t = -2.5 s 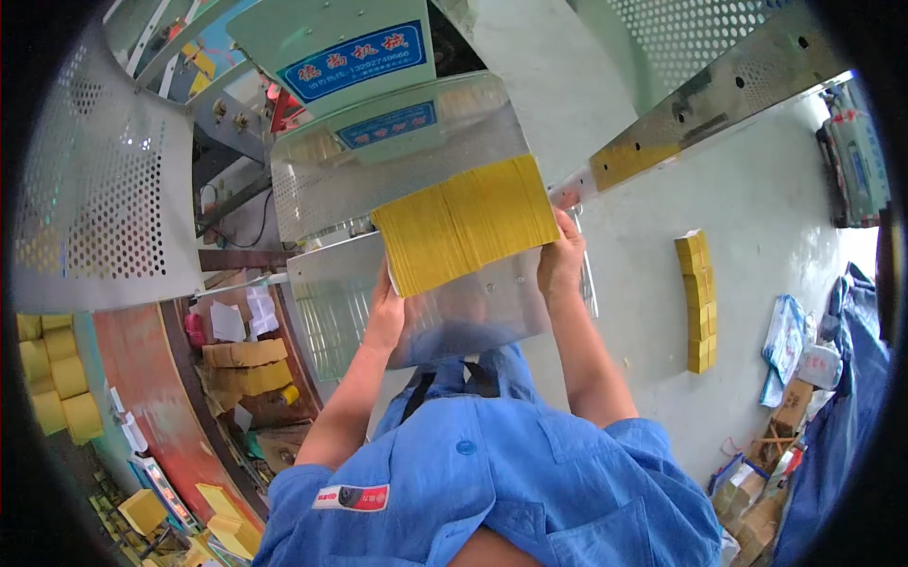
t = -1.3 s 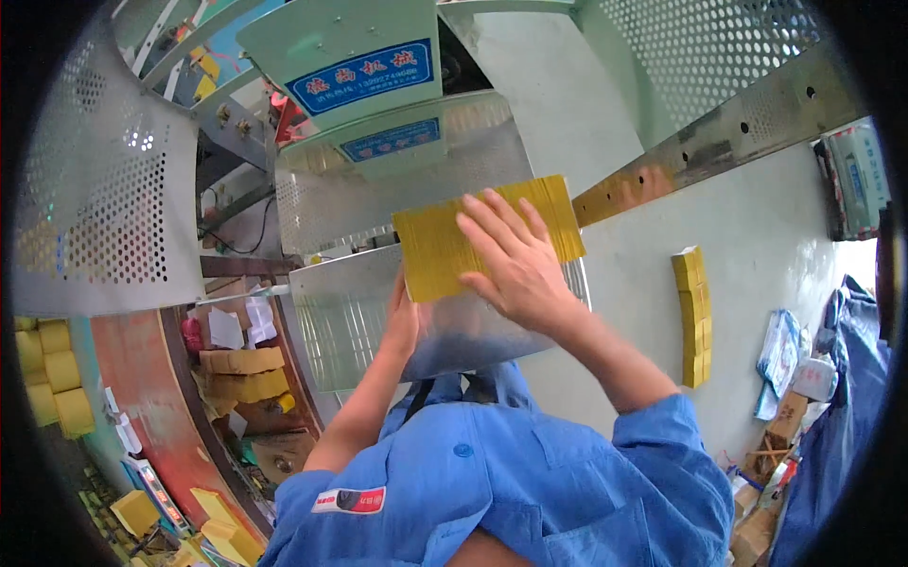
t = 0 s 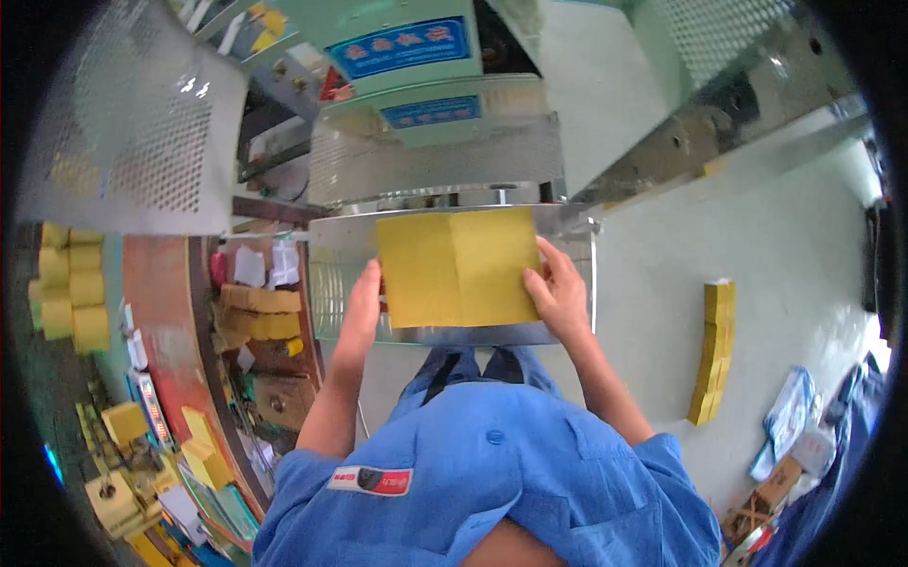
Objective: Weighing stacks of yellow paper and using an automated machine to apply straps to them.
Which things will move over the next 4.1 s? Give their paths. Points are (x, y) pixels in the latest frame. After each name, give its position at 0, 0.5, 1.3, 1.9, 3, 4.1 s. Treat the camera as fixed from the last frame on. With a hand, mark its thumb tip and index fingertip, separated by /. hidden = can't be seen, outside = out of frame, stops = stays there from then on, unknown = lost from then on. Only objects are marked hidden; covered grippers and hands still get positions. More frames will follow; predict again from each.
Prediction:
yellow paper stack: (458, 268) (467, 269) (470, 189) (478, 195) (484, 192) (450, 249)
left hand: (374, 263)/(394, 263) (392, 263)/(410, 242) (408, 190)/(414, 169) (419, 201)/(425, 182) (426, 200)/(434, 183) (383, 266)/(390, 260)
right hand: (527, 277)/(538, 245) (537, 271)/(538, 236) (535, 190)/(535, 162) (542, 193)/(541, 168) (547, 193)/(535, 178) (514, 241)/(518, 201)

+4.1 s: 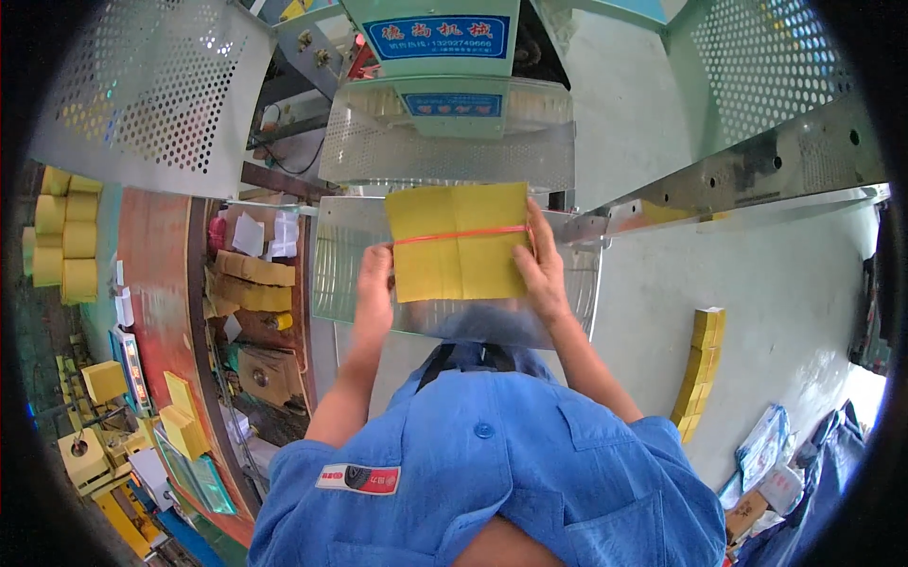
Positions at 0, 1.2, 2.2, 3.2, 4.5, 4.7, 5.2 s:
yellow paper stack: (460, 244) (482, 256) (586, 399) (695, 506) (676, 460) stops
left hand: (389, 253)/(396, 247) (407, 259)/(420, 254) (495, 303)/(506, 301) (705, 477)/(700, 468) (667, 451)/(668, 437) (673, 457)/(669, 444) (670, 445)/(671, 438)
right hand: (524, 244)/(533, 204) (544, 244)/(542, 253) (584, 357)/(579, 337) (665, 509)/(665, 497) (657, 463)/(652, 459) stops

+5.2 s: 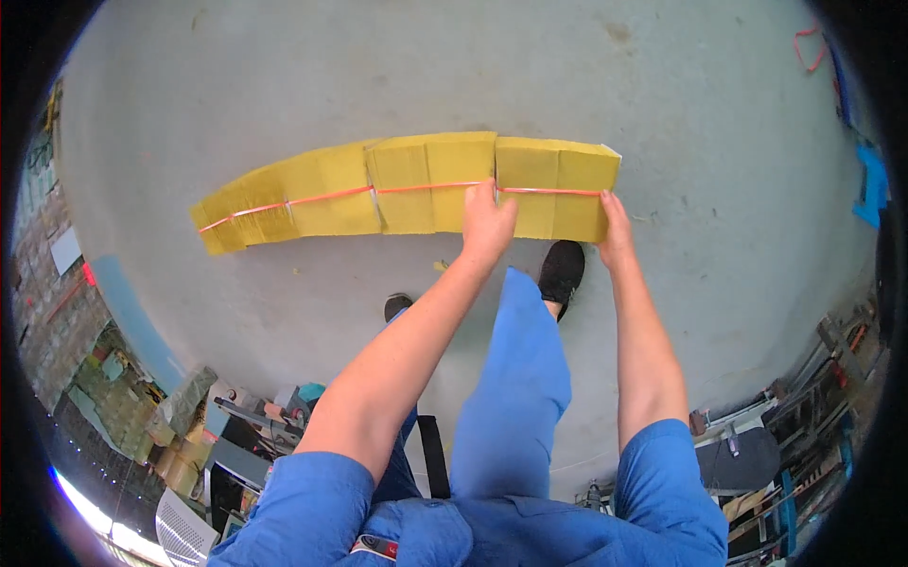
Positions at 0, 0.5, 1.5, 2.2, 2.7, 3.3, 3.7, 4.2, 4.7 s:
yellow paper stack: (555, 189) (555, 182) (561, 231) hidden hidden hidden hidden hidden hidden
left hand: (511, 202)/(494, 183) (518, 202)/(496, 180) (309, 394)/(317, 382) outside outside outside outside (368, 553)/(367, 550) (364, 542)/(365, 537)
right hand: (607, 193)/(600, 191) (602, 190)/(602, 184) (443, 469)/(436, 447) outside outside outside (372, 564)/(375, 560) (349, 528)/(343, 524) (348, 522)/(345, 521)

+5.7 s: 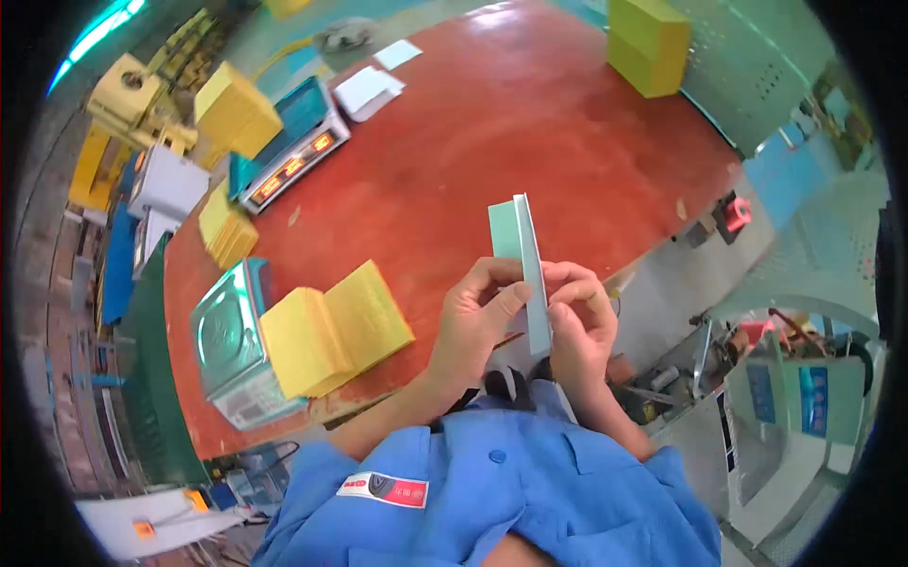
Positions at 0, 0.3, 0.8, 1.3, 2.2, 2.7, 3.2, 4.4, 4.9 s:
white paper sheet: (525, 269) (468, 271) (470, 283) (464, 296) (463, 302) (465, 300) (437, 313) (602, 31) (632, 5)
white paper sheet: (533, 274) (486, 275) (481, 289) (475, 302) (473, 306) (476, 303) (491, 300) (619, 142) (607, 125)
small bunch of white paper sheets: (506, 234) (433, 253) (446, 258) (442, 271) (441, 277) (444, 275) (409, 284) (453, 269) (453, 269)
left hand: (521, 291)/(524, 282) (465, 288)/(464, 282) (483, 287)/(485, 284) (477, 301)/(478, 296) (473, 303)/(476, 301) (475, 301)/(478, 300) (428, 315)/(432, 320) (590, 27)/(596, 16) outside
right hand: (553, 309)/(556, 304) (501, 288)/(500, 282) (501, 302)/(497, 300) (492, 316)/(492, 313) (491, 318)/(490, 316) (495, 315)/(494, 312) (505, 300)/(503, 276) (643, 145)/(635, 152) (633, 130)/(628, 137)

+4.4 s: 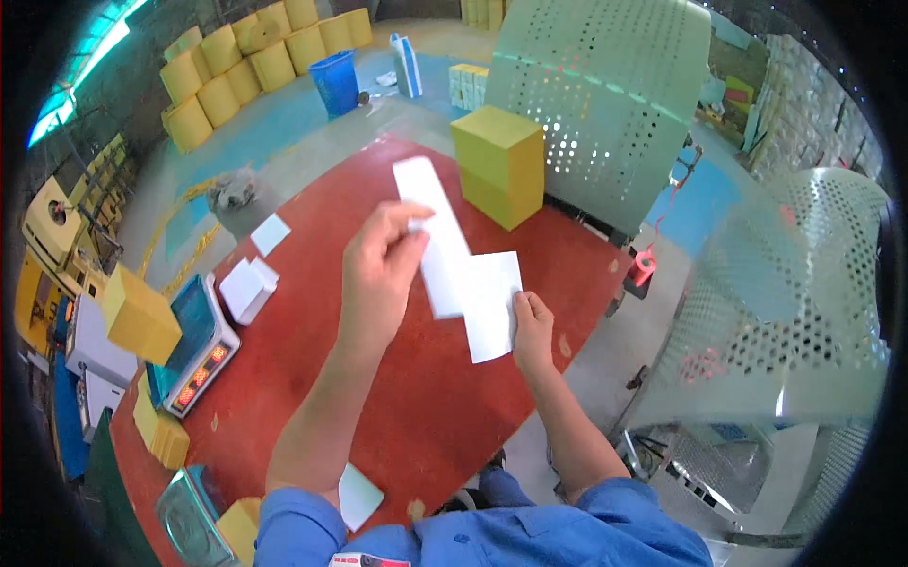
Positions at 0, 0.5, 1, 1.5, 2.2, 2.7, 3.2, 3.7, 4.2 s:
yellow paper stack: (499, 166) (499, 166) (499, 166) (499, 166) (499, 166) (499, 166) (499, 166) (505, 182) (503, 313)
white paper sheet: (434, 237) (489, 131) (487, 131) (495, 129) (496, 133) (498, 134) (504, 128) (509, 140) (503, 282)
white paper sheet: (492, 305) (481, 281) (478, 280) (474, 282) (476, 281) (475, 283) (537, 266) (538, 227) (536, 386)
left hand: (421, 237)/(425, 220) (464, 124)/(464, 120) (471, 127)/(473, 129) (480, 123)/(480, 125) (470, 130)/(473, 133) (473, 131)/(471, 133) (486, 116)/(484, 110) (499, 134)/(490, 132) (493, 270)/(493, 236)
right hand: (518, 298)/(510, 310) (508, 277)/(505, 285) (506, 277)/(503, 286) (503, 279)/(501, 287) (502, 278)/(502, 287) (503, 279)/(502, 287) (546, 243)/(536, 250) (540, 217)/(531, 208) (545, 358)/(537, 342)

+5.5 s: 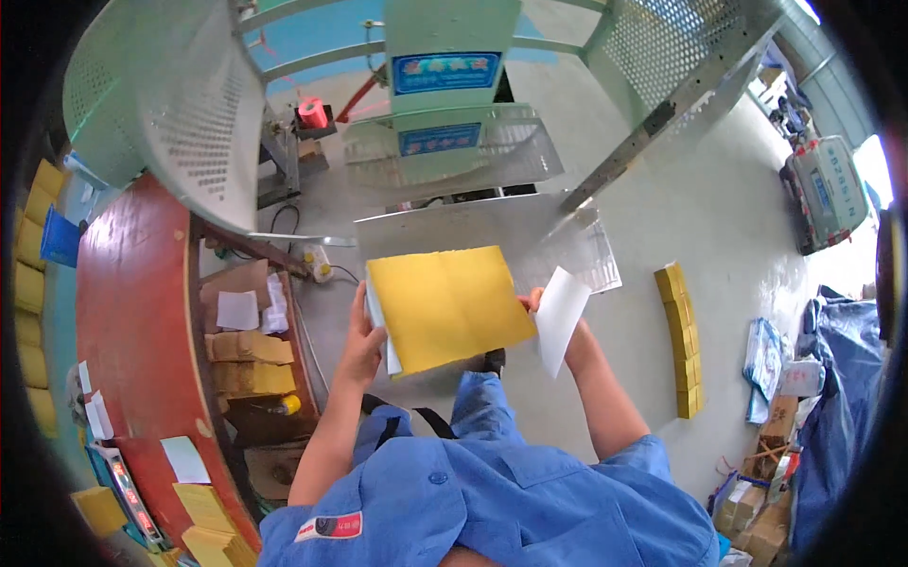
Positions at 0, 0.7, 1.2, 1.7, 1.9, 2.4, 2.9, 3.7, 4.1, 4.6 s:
yellow paper stack: (448, 308) (499, 282) (504, 282) (506, 281) (506, 279) (504, 281) (501, 284) (522, 223) (545, 201) (545, 194)
white paper sheet: (380, 326) hidden hidden hidden hidden hidden hidden (454, 274) (478, 246) hidden
white paper sheet: (559, 318) (554, 270) (557, 275) (563, 273) (562, 270) (560, 266) (561, 272) hidden hidden hidden
left hand: (390, 328)/(365, 288) (439, 299)/(424, 275) (432, 295)/(428, 283) (432, 298)/(424, 285) (432, 298)/(424, 286) (427, 300)/(420, 288) (423, 287)/(425, 288) (463, 269)/(456, 250) (492, 249)/(477, 229) (488, 240)/(477, 225)
right hand: (542, 303)/(537, 314) (556, 274)/(543, 264) (559, 269)/(552, 256) (570, 267)/(556, 263) (569, 271)/(558, 264) (568, 281)/(568, 282) (563, 265)/(552, 268) (575, 220)/(573, 210) (608, 211)/(608, 209) (555, 202)/(557, 153)

